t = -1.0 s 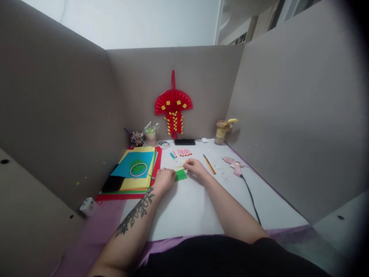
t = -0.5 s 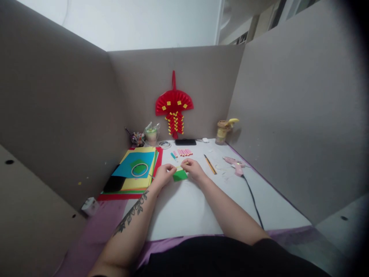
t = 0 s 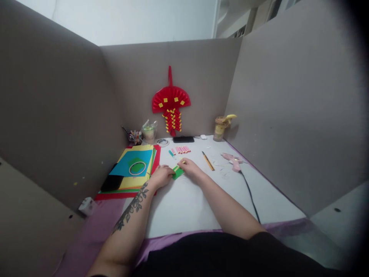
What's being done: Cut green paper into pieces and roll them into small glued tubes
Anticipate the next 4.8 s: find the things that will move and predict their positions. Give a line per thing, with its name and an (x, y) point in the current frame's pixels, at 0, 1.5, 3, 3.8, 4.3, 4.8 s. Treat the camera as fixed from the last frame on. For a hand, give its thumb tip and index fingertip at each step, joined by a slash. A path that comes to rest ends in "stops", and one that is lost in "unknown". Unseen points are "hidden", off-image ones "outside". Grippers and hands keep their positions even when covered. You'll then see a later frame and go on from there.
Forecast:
thin pale yellow strip: (176, 168) (178, 174) stops
right hand: (179, 164)/(181, 165) (177, 174)/(178, 171) (182, 171)/(181, 170) (182, 172)/(181, 170) (185, 170)/(183, 168) (180, 172)/(183, 168)

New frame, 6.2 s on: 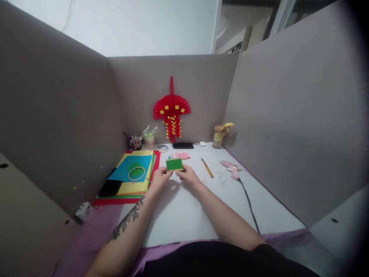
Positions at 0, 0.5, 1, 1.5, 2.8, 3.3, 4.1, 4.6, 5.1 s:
small green paper piece: (174, 165) (178, 169) (180, 170) (176, 166) (169, 163) (173, 165) (160, 158) stops
thin pale yellow strip: (175, 170) hidden hidden hidden (171, 169) (174, 171) (164, 163) stops
red-handled scissors: hidden hidden hidden hidden (156, 190) (156, 190) (166, 186) (176, 179) (176, 171)
left hand: (171, 171)/(171, 174) (173, 173)/(174, 174) (174, 173)/(175, 173) (172, 172)/(171, 176) (168, 169)/(164, 173) (170, 170)/(167, 174) (160, 164)/(153, 171) stops
right hand: (177, 172)/(177, 168) (178, 173)/(181, 166) (180, 173)/(182, 166) (176, 171)/(179, 163) (181, 171)/(184, 160) (179, 172)/(181, 161) (164, 189)/(170, 189) (181, 180)/(180, 181) (177, 178)/(177, 179)

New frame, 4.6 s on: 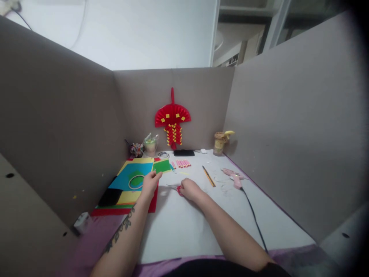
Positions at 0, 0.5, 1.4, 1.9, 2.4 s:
red-handled scissors: (178, 188) (177, 179) (175, 181) stops
right hand: (182, 189)/(182, 189) (178, 187)/(179, 188) (174, 187)/(175, 187) (176, 187)/(176, 187) (179, 189)/(179, 189)

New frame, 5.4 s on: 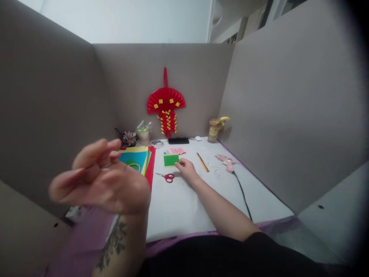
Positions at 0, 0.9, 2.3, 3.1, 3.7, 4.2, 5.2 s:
small green paper piece: (171, 160) (172, 166) (165, 155) (169, 157) stops
small teal stick: (166, 154) (166, 154) (165, 164) (168, 165) (171, 166) (169, 164) (165, 163)
right hand: (177, 163)/(181, 167) (180, 166)/(177, 165) (173, 164)/(174, 163) (175, 163)/(177, 162) (175, 166)/(173, 163) (177, 162)/(176, 161) (175, 162)/(176, 160)

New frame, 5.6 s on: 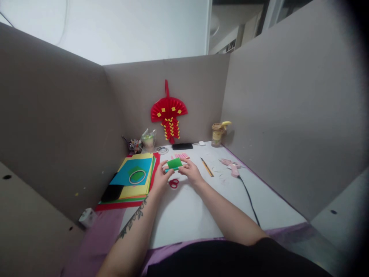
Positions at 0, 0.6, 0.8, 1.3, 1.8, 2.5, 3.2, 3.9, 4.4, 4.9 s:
small green paper piece: (175, 163) (174, 166) (174, 167) (176, 168) (174, 170) (175, 170) (176, 170) (178, 167) (174, 170) (174, 176)
left hand: (174, 170)/(169, 162) (173, 171)/(173, 168) (173, 172)/(173, 169) (174, 173)/(173, 170) (175, 172)/(174, 171) (176, 173)/(176, 169) (176, 171)/(174, 169) (176, 171)/(174, 168) (169, 167)/(169, 168) (177, 173)/(176, 177)
right hand: (179, 168)/(180, 163) (179, 169)/(179, 168) (179, 171)/(179, 169) (181, 172)/(182, 171) (181, 171)/(180, 171) (180, 171)/(181, 170) (180, 171)/(180, 169) (182, 164)/(184, 166) (173, 173)/(179, 174) (180, 166)/(180, 166)

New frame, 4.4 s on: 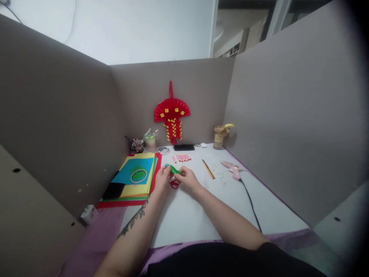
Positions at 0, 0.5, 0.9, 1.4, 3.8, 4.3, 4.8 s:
small green paper piece: (175, 171) (175, 176) (179, 172) (177, 172) (186, 167) stops
small teal stick: (167, 165) (178, 169) (183, 167) (177, 164) (177, 171) stops
left hand: (171, 167)/(171, 168) (178, 174)/(177, 177) (180, 174)/(178, 179) (176, 173)/(175, 178) unknown
right hand: (175, 173)/(180, 174) (182, 167)/(181, 167) (185, 165)/(185, 166) (183, 166)/(183, 163) (185, 165)/(185, 165) stops

